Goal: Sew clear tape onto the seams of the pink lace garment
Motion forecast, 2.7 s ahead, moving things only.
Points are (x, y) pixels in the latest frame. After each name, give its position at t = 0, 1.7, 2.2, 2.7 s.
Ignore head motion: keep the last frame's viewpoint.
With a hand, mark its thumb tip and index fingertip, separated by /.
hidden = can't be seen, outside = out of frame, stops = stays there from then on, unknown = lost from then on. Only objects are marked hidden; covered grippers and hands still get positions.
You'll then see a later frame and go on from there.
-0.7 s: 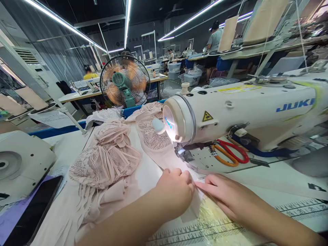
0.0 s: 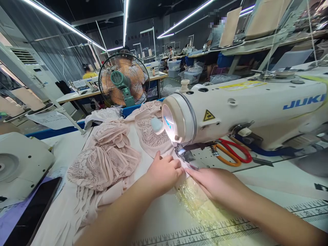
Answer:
pink lace garment: (156, 140) (150, 132) (144, 121) (139, 111)
translucent tape strip: (256, 179) (191, 167) (190, 168) (188, 169)
left hand: (176, 174)/(181, 172) (172, 163)/(172, 158) unknown

